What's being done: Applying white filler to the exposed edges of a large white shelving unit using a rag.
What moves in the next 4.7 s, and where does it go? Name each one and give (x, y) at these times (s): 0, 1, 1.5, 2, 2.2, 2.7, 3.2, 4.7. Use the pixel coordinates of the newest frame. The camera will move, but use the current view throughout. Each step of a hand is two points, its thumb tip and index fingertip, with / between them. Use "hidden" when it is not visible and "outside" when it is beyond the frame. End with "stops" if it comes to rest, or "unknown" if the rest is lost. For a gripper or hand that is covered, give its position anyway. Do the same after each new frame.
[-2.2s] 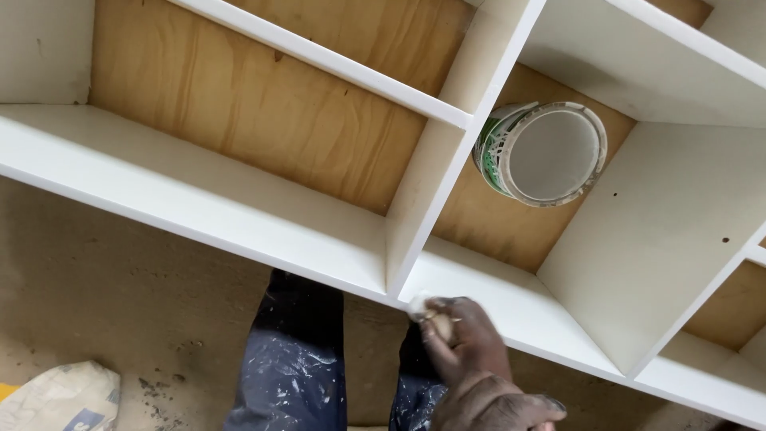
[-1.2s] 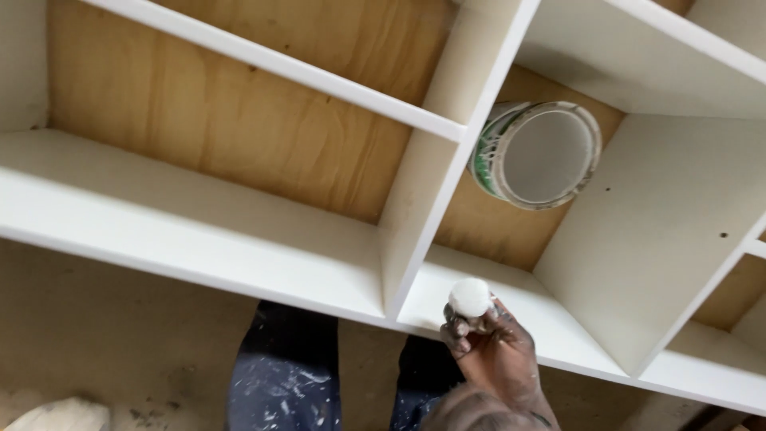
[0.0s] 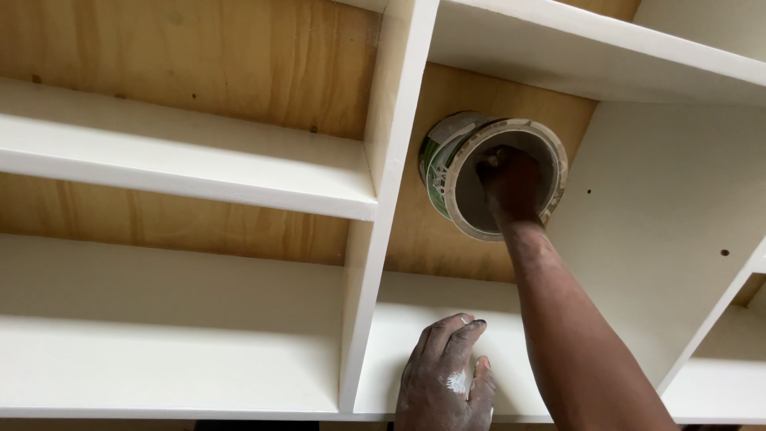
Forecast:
small wadded white rag: (493, 159) (478, 205) (487, 219) (473, 229) (485, 227) (473, 233) (436, 277) (442, 250)
left hand: (480, 363)/(480, 325) (478, 370)/(487, 344) (462, 368)/(473, 347) (467, 373)/(481, 352) (463, 372)/(476, 353) (391, 354)/(412, 340) (342, 296)/(351, 255) (298, 288)/(323, 275)
right hand: (483, 162)/(483, 163) (479, 187)/(485, 198) (496, 228)/(497, 221) (487, 222)/(479, 220) (496, 214)/(492, 219) (498, 212)/(482, 219) (463, 279)/(445, 257) (449, 256)/(467, 242)

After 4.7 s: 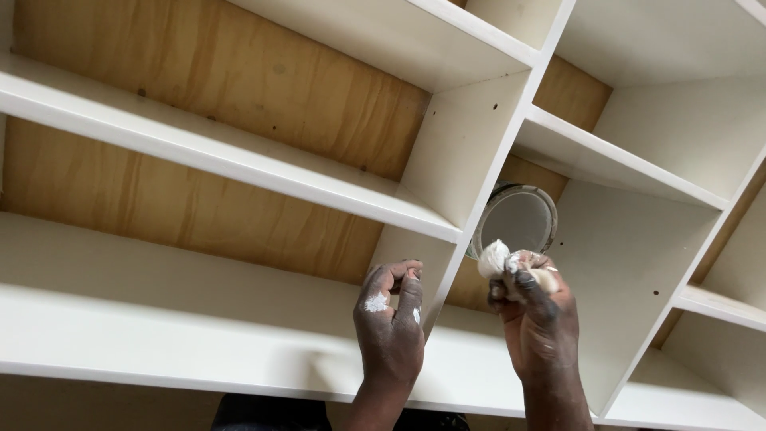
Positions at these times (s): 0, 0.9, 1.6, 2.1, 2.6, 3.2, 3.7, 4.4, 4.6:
small wadded white rag: (503, 262) (522, 149) (441, 317) (514, 175) (480, 287) (340, 215) (433, 237) (507, 251) (556, 281)
left hand: (408, 278)/(422, 272) (418, 277)/(431, 271) (417, 273)/(430, 264) (418, 277)/(431, 270) (402, 280)/(414, 274) (339, 277)/(343, 282) (304, 278)/(318, 267) (370, 290)/(391, 299) (504, 347)/(504, 362)
right hand: (512, 265)/(518, 259) (513, 147)/(519, 145) (435, 323)/(439, 312) (524, 179)/(523, 180) (476, 293)/(478, 277) (340, 217)/(348, 211) (415, 231)/(424, 234) (495, 250)/(509, 251) (543, 278)/(572, 275)

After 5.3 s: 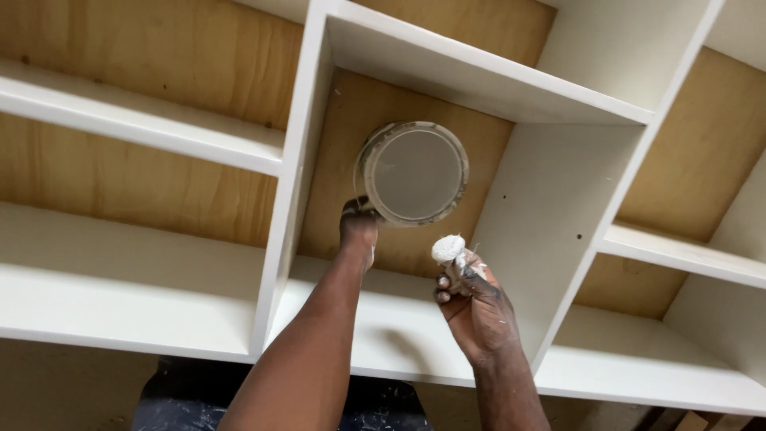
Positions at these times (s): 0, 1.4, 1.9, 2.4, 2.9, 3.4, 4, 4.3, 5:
small wadded white rag: (450, 251) (509, 412) (509, 361) (441, 262) (425, 187) (424, 189) (408, 219) (407, 221) (553, 320)
open green and white filler can: (413, 174) (417, 239) (426, 206) (420, 207) stops
left hand: (364, 216)/(369, 204) (358, 303)/(355, 249) (392, 261)/(378, 225) (388, 322)/(385, 286) (405, 311)/(406, 280) (376, 298)/(379, 273) (371, 293)/(378, 271) (373, 293)/(381, 270) (462, 313)/(470, 300)
right hand: (454, 277)/(456, 248) outside/(521, 403) (517, 372)/(534, 358) (439, 270)/(442, 252) (418, 193)/(422, 185) (417, 198)/(421, 193) (426, 215)/(413, 218) (417, 213)/(412, 214) (574, 325)/(551, 302)

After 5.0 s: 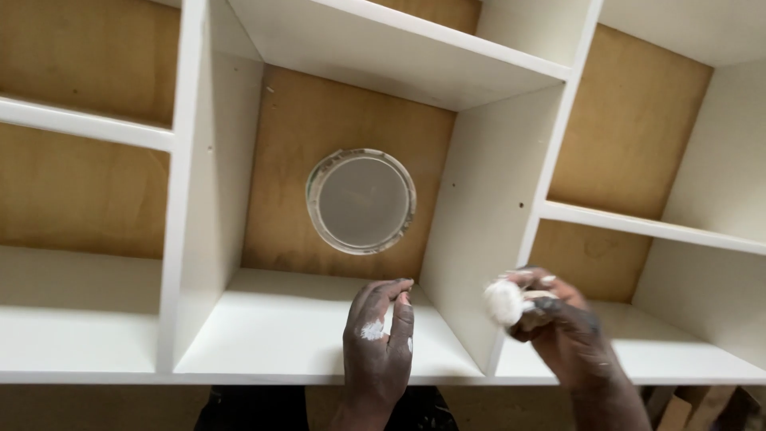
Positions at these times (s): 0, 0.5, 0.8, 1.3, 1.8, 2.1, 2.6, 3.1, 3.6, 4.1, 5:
small wadded white rag: (506, 302) (559, 250) (533, 275) (549, 221) (502, 421) (511, 329) (555, 187) (493, 416) (571, 401) (572, 402) (466, 404)
left hand: (403, 301)/(413, 287) (464, 323)/(470, 306) (463, 320)/(468, 305) (462, 321)/(467, 308) (464, 327)/(470, 315) (471, 322)/(476, 312) (463, 317)/(471, 308) (451, 325)/(460, 318) (452, 318)/(458, 311) (424, 295)/(432, 292) (258, 319)/(270, 302)
right hand: (527, 303)/(503, 283) (564, 253)/(560, 240) (526, 287)/(537, 278) (541, 225)/(558, 221) outside/(504, 412) (503, 332)/(517, 332) (549, 193)/(553, 194) (481, 422)/(490, 410) (557, 397)/(571, 400) (558, 395)/(580, 398) (458, 397)/(471, 400)

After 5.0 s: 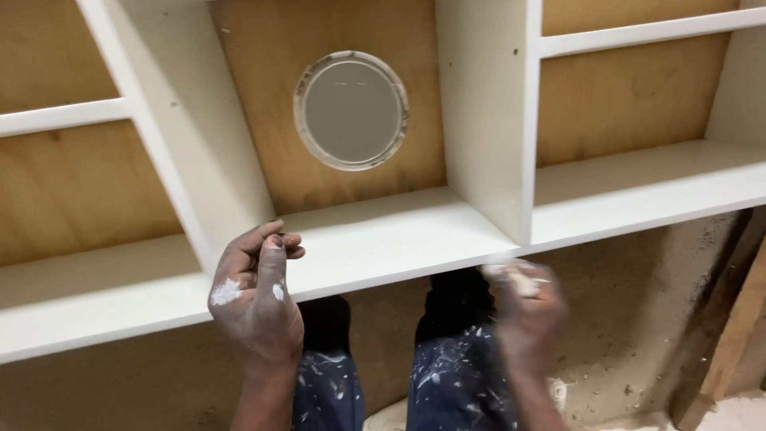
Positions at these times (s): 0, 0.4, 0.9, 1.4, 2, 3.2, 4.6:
small wadded white rag: (509, 277) (286, 321) (284, 322) (493, 282) (356, 110) (353, 133) (369, 226)
left hand: (272, 242)/(279, 226) (143, 321)/(154, 300) (108, 353)/(126, 327) (161, 351)/(182, 327) (294, 248)/(306, 229) (291, 276)/(303, 255) (243, 354)/(265, 331)
right hand: (499, 272)/(514, 272) (286, 318)/(284, 322) (275, 313)/(283, 308) (471, 268)/(500, 269) (352, 113)/(362, 109) (364, 137)/(358, 127) (370, 211)/(362, 217)

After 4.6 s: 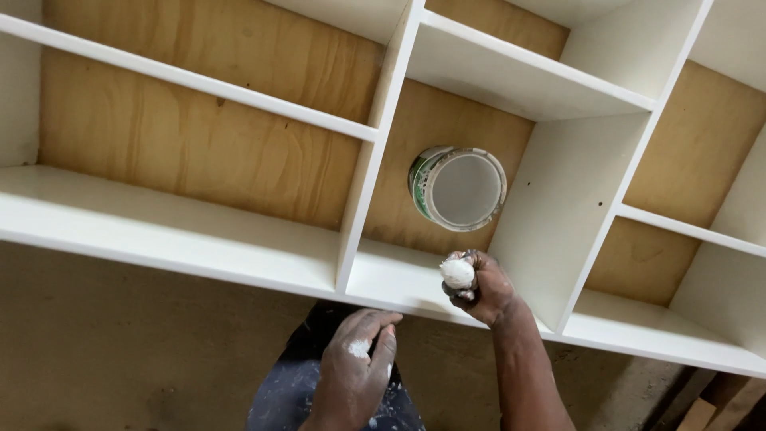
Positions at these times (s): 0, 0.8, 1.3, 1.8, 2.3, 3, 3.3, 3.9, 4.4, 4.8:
small wadded white rag: (457, 273) (392, 331) (328, 306) (400, 320) (552, 342) (449, 331) (276, 301) (414, 326) (597, 349) (587, 324)
left hand: (387, 330)/(400, 319) (315, 387)/(329, 373) (253, 382)/(272, 370) (301, 396)/(317, 382) (395, 409)/(405, 398) (396, 417)/(408, 407) (294, 406)/(311, 391) (303, 407)/(320, 396) outside outside/(548, 429)
right hand: (461, 263)/(455, 264) (387, 332)/(396, 321) (331, 306)/(343, 303) (397, 311)/(413, 313) (550, 339)/(560, 340) (444, 319)/(451, 327) (307, 297)/(319, 302) (411, 324)/(423, 324) (586, 339)/(602, 347) (587, 343)/(593, 348)

